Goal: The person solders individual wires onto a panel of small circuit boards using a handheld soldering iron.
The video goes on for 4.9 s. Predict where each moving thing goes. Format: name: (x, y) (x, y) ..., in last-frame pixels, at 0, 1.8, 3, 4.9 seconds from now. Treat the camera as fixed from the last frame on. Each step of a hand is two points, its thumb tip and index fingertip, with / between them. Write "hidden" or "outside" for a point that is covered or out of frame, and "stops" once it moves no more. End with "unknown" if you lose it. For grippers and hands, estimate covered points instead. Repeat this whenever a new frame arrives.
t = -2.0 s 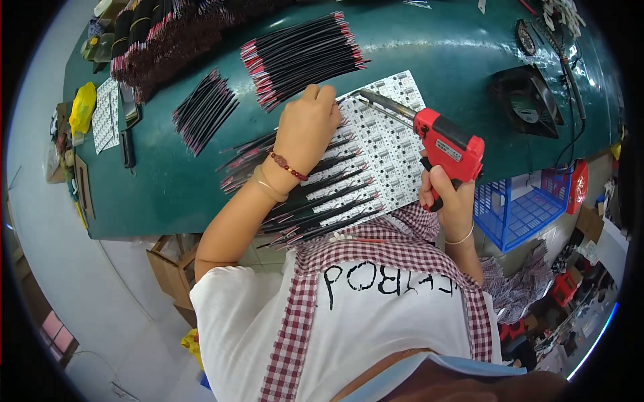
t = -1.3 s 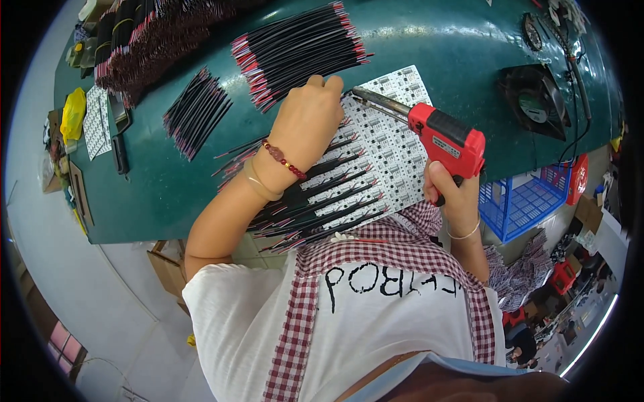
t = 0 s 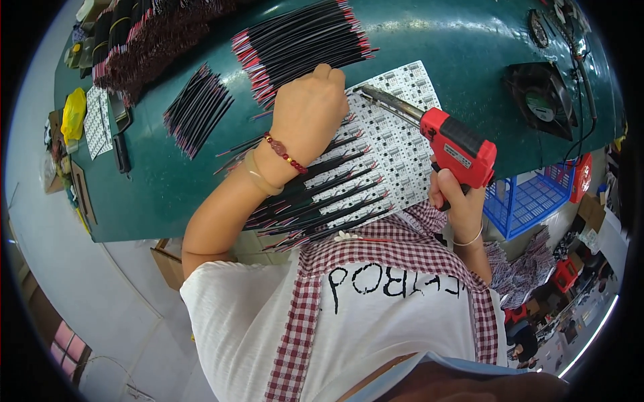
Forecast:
red soldering gun: (449, 143) (484, 140) (483, 145) (450, 160)
black wire with red tips: (349, 92) (292, 108) stops
left hand: (337, 93)/(332, 92) (209, 102)/(199, 96) (346, 124)/(337, 115) (345, 114)/(337, 115)
right hand: (438, 170)/(437, 175) (474, 169)/(465, 148) (476, 172)/(467, 156) (441, 185)/(437, 192)

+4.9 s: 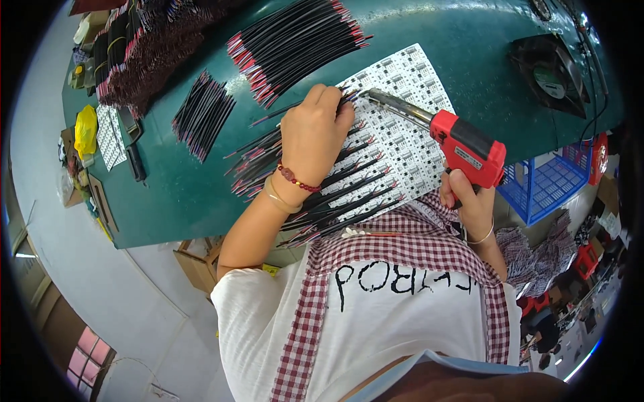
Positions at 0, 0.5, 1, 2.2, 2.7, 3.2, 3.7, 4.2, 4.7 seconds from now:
red soldering gun: (459, 144) (457, 145) (461, 148) (476, 155) (491, 160) (474, 162) (464, 163) (467, 165) (464, 169)
black wire with red tips: hidden hidden hidden hidden hidden (352, 114) (356, 108) (358, 103) (364, 107)
left hand: (346, 104)/(338, 106) (346, 102)/(338, 104) (346, 101)/(337, 103) (351, 104)/(341, 103) (340, 101)/(337, 99) (355, 118)/(345, 115) (353, 115)/(343, 119) (350, 112)/(342, 117) (356, 115)/(350, 115)
right hand: (451, 171)/(447, 178) (448, 174)/(445, 174) (450, 177)/(447, 174) (463, 181)/(454, 162) (477, 189)/(468, 162) (463, 189)/(454, 169) (451, 190)/(446, 188) (456, 192)/(452, 178) (453, 196)/(448, 183)

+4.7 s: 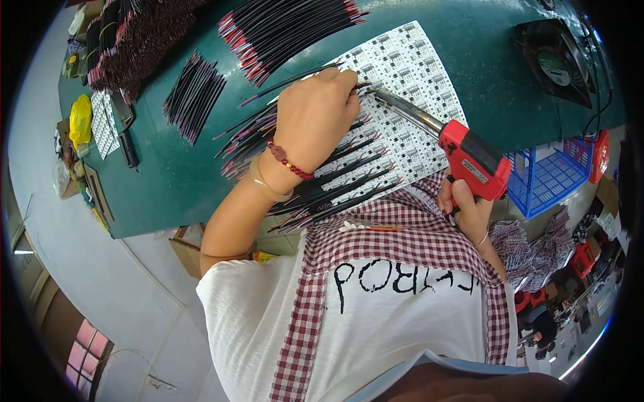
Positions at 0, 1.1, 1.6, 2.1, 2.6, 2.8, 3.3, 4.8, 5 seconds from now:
red soldering gun: (465, 154) (500, 161) (484, 147) (481, 146) (483, 142) (486, 126) (480, 133) (474, 163) (473, 165)
left hand: (351, 93)/(345, 94) (355, 94)/(348, 92) (339, 106)/(341, 98) (339, 116)/(335, 109) (337, 112)/(339, 106) (338, 106)/(339, 101) (344, 110)/(343, 107) (357, 111)/(348, 108) (359, 110)/(349, 108)
right hand: (453, 181)/(448, 168) (479, 184)/(469, 177) (472, 176)/(468, 156) (469, 174)/(466, 157) (470, 169)/(462, 171) (479, 155)/(462, 140) (478, 154)/(456, 136) (457, 192)/(450, 168) (454, 194)/(449, 171)

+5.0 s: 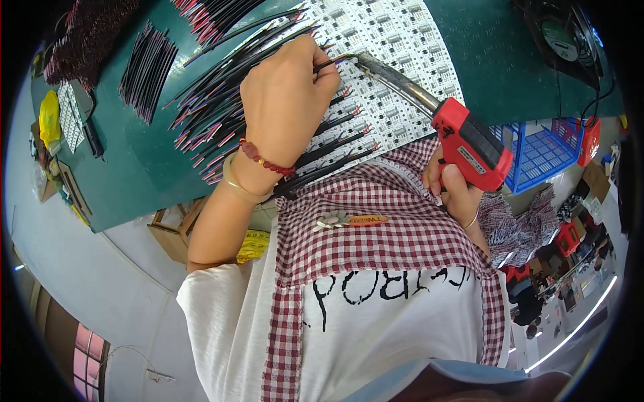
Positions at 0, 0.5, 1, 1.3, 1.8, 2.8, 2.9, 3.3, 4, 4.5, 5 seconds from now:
red soldering gun: (462, 135) (464, 136) (471, 137) (467, 139) (459, 139) (484, 149) (482, 147) (495, 155) (457, 151) (462, 155) (474, 155)
left hand: (325, 70)/(313, 67) (320, 65)/(308, 62) (322, 64)/(311, 61) (320, 63)/(309, 61) (323, 64)/(315, 63) (325, 68)/(316, 63) (326, 70)/(317, 62) (325, 79)/(325, 64) (333, 81)/(327, 84) (334, 80)/(326, 81) unknown
right hand: (439, 167)/(433, 140) (443, 169)/(436, 138) (447, 170)/(439, 138) (446, 171)/(439, 138) (439, 170)/(431, 143) (463, 175)/(448, 143) (466, 176)/(450, 142) (478, 183)/(463, 147) (440, 180)/(431, 156) (441, 183)/(434, 157) (450, 183)/(444, 156)

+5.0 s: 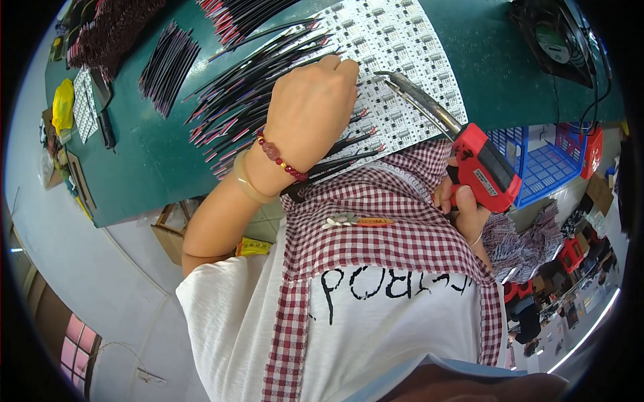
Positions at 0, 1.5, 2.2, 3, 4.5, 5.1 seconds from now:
red soldering gun: (478, 159) (464, 154) (467, 161) (469, 162) (463, 156) (474, 155)
right hand: (456, 186)/(450, 161) (448, 182)/(439, 169) (452, 187)/(441, 176) (452, 189)/(443, 165) (447, 182)/(439, 157) (455, 181)/(448, 151)

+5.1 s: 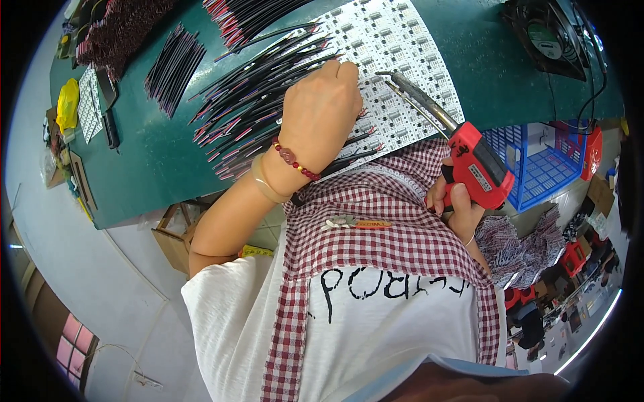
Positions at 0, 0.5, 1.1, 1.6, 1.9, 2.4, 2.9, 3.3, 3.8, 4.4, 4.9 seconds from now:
red soldering gun: (473, 158) (478, 155) (518, 142) (513, 152) (490, 167) (463, 167) (464, 170) (468, 175) (463, 175) (470, 177) (462, 178)
black wire with red tips: hidden hidden (177, 38) (342, 106) (347, 106) (354, 100) (360, 92) (362, 91) (362, 91) (361, 90) (365, 96)
left hand: (350, 88)/(345, 88) (341, 94)/(340, 88) (176, 45)/(169, 44) (342, 107)/(336, 99) (349, 111)/(344, 103) (352, 104)/(344, 103) stops
right hand: (454, 184)/(447, 154) (463, 181)/(449, 152) (505, 165)/(493, 137) (498, 177)/(483, 148) (481, 194)/(466, 166) (450, 195)/(442, 174) (449, 199)/(444, 178) (446, 203)/(443, 185) (443, 202)/(440, 190) (451, 202)/(445, 195) (443, 204)/(438, 189)

